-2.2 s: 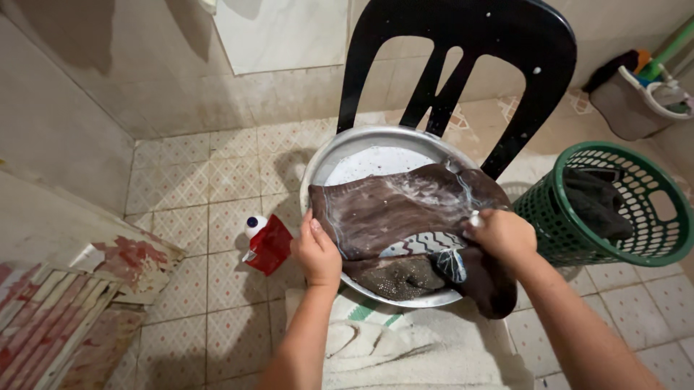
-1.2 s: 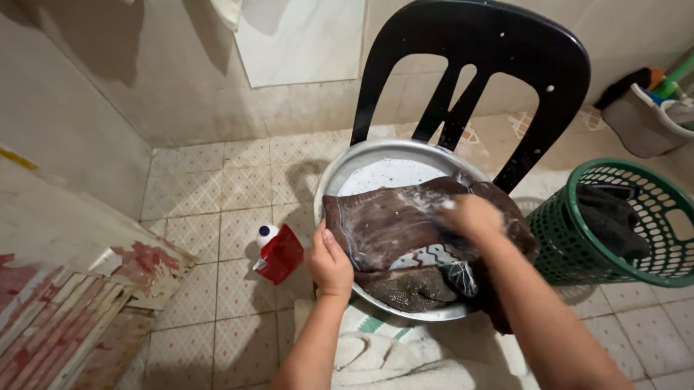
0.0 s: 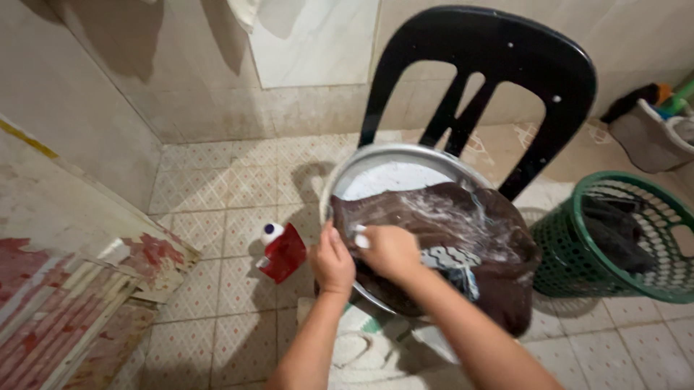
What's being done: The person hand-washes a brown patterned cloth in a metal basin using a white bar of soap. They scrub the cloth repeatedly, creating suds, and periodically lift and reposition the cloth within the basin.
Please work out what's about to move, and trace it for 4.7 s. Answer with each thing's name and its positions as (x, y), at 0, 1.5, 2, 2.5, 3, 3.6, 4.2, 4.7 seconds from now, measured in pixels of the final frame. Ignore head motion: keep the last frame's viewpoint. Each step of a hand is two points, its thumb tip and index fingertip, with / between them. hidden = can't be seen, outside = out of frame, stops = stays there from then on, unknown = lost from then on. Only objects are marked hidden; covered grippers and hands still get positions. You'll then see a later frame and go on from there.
brown patterned cloth: (439, 241) (455, 237) (449, 237) (449, 235) (416, 251) (415, 250) (418, 251) (442, 246)
white scrub brush with blue bristles: (361, 238) (382, 234) (383, 232) (391, 222) (403, 203) (413, 198) (422, 219) (529, 223)
left hand: (335, 229)/(333, 218) (354, 255)/(344, 249) (357, 258)/(352, 256) (358, 263)/(356, 260) (361, 266)/(358, 264) (361, 265)/(358, 263) (363, 263)/(358, 263) (380, 210)/(371, 198)
right hand: (361, 242)/(369, 238) (374, 251)/(399, 244) (378, 247)/(393, 236) (384, 235)/(405, 225) (393, 216)/(412, 211) (404, 207)/(417, 202) (410, 238)/(429, 233) (517, 230)/(532, 237)

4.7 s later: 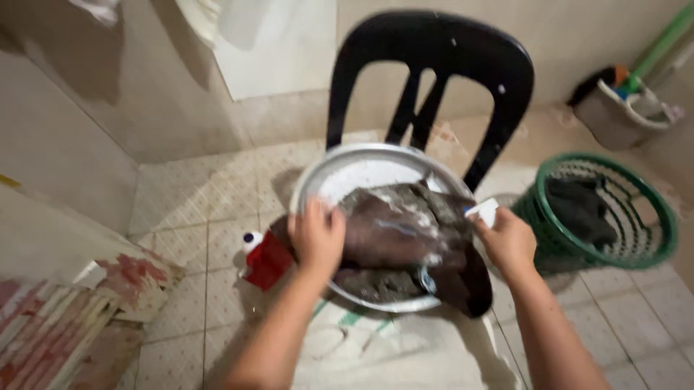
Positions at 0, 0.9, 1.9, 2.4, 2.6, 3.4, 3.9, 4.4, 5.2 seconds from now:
brown patterned cloth: (399, 241) (392, 231) (399, 213) (392, 205) (395, 205) (396, 207) (379, 195) (379, 208) (391, 205)
white scrub brush with blue bristles: (484, 212) (474, 212) (452, 237) (436, 211) (503, 144) (490, 138) (452, 198) (445, 214) (411, 278)
left hand: (339, 212)/(328, 202) (343, 235)/(347, 219) (386, 251)/(369, 237) (358, 178)/(359, 192) (313, 143)/(319, 150) (366, 221)/(348, 197) (340, 176)/(329, 157) (368, 261)/(382, 238) (367, 218)/(345, 191)
right hand: (473, 220)/(489, 225) (450, 238)/(466, 214) (430, 277)/(442, 246) (423, 237)/(429, 227) (493, 150)/(512, 152) (473, 166)/(491, 143) (450, 221)/(448, 206) (436, 245)/(434, 228) (411, 286)/(412, 275)

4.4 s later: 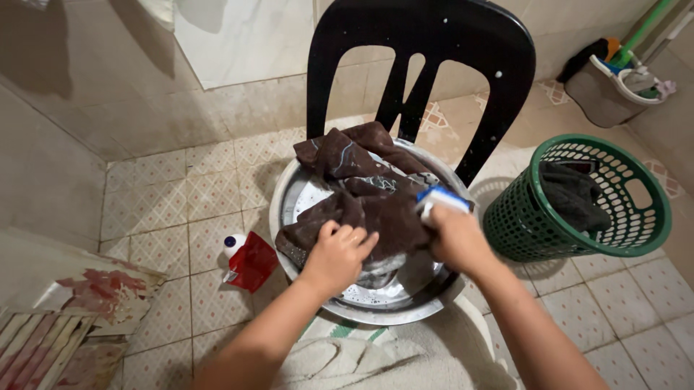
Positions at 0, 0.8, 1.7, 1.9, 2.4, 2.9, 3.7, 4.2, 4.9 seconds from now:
white scrub brush with blue bristles: (442, 204) (407, 269) (394, 208) (395, 211) (399, 201) (405, 201) (363, 214) (399, 191) (365, 204)
left hand: (361, 259)/(375, 233) (358, 215)/(331, 185) (342, 237)/(330, 224) (343, 243)/(330, 230) (333, 241)/(320, 236) (330, 238)/(317, 235) (333, 208)/(321, 216) (332, 204)/(321, 213) (332, 200)/(321, 211)
right hand: (433, 237)/(431, 219) (407, 278)/(407, 266) (383, 217)/(397, 215) (384, 221)/(402, 216) (390, 211)/(406, 206) (396, 208)/(412, 204) (352, 224)/(378, 197) (385, 199)/(409, 188) (360, 213)/(381, 192)

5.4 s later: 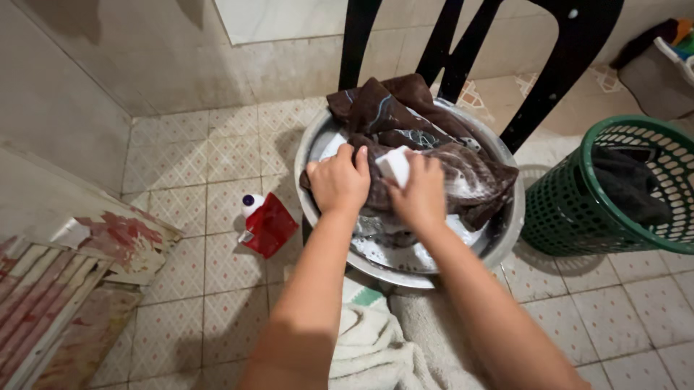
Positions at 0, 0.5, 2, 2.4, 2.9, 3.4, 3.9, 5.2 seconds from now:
brown patterned cloth: (418, 146) (416, 145) (413, 141) (414, 151) (418, 158) (419, 156) (414, 161) (418, 151)
white scrub brush with blue bristles: (395, 166) (391, 165) (408, 166) (392, 177) (487, 192) (498, 191) (464, 201) (467, 182)
left hand: (365, 150)/(352, 163) (359, 149)/(354, 162) (362, 152)/(357, 166) (364, 153)/(358, 166) (404, 129)/(392, 133) (398, 122)/(387, 105) (375, 190)/(324, 157) (370, 164)/(362, 162)
right hand: (387, 183)/(410, 155) (386, 185)/(406, 154) (399, 178)/(426, 158) (394, 187)/(416, 159) (474, 197)/(513, 180) (483, 195)/(524, 185) (444, 209)/(495, 191) (438, 190)/(476, 175)

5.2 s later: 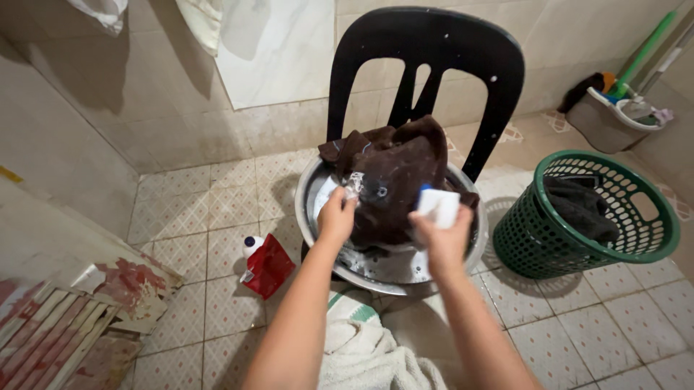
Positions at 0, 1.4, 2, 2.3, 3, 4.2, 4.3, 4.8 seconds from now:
brown patterned cloth: (396, 184) (395, 197) (394, 175) (398, 191) (382, 203) (394, 191) (380, 199) (384, 202)
white scrub brush with blue bristles: (437, 207) (415, 173) (380, 191) (351, 206) (402, 168) (352, 209) (397, 201) (423, 210)
left hand: (357, 198)/(349, 196) (376, 193)/(367, 200) (337, 217)/(332, 217) (336, 216)/(332, 219) stops
right hand: (414, 214)/(445, 201) (404, 189)/(426, 168) (378, 196)/(380, 174) (355, 211)/(367, 183) (400, 171)/(406, 146) (358, 221)/(359, 189) (390, 207)/(402, 182) (415, 215)/(430, 188)

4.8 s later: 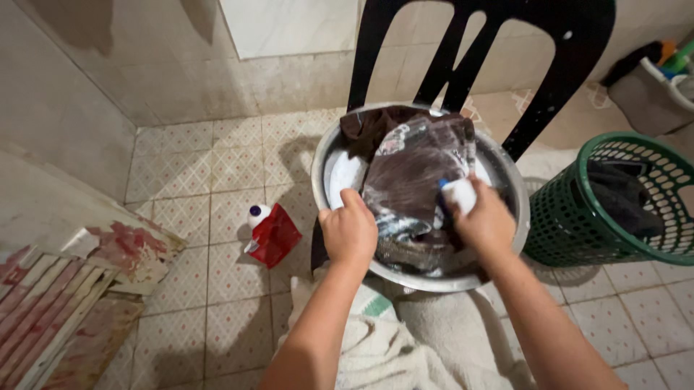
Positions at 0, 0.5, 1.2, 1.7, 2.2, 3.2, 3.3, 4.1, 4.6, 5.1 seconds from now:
brown patterned cloth: (415, 184) (415, 188) (422, 177) (413, 186) (412, 185) (415, 183) (422, 187) (429, 204) (409, 188) (423, 182)
white scrub brush with blue bristles: (459, 195) (464, 189) (414, 183) (437, 157) (457, 165) (501, 217) (508, 225) (545, 171) (442, 199) (413, 243)
left hand: (358, 200)/(354, 204) (358, 204)/(355, 205) (361, 203)/(357, 202) (360, 202)/(356, 202) (360, 200)/(357, 202) (392, 213)/(359, 192) (384, 209)/(364, 187) (447, 136)/(414, 91) (409, 213)/(381, 176) (412, 175)/(394, 171)
right hand: (449, 200)/(469, 170) (453, 193)/(477, 168) (415, 199)/(434, 176) (419, 166)/(441, 161) (440, 176)/(463, 162) (498, 211)/(500, 204) (504, 219)/(502, 213) (544, 162)/(557, 154) (431, 209)/(456, 188) (406, 266)/(420, 228)

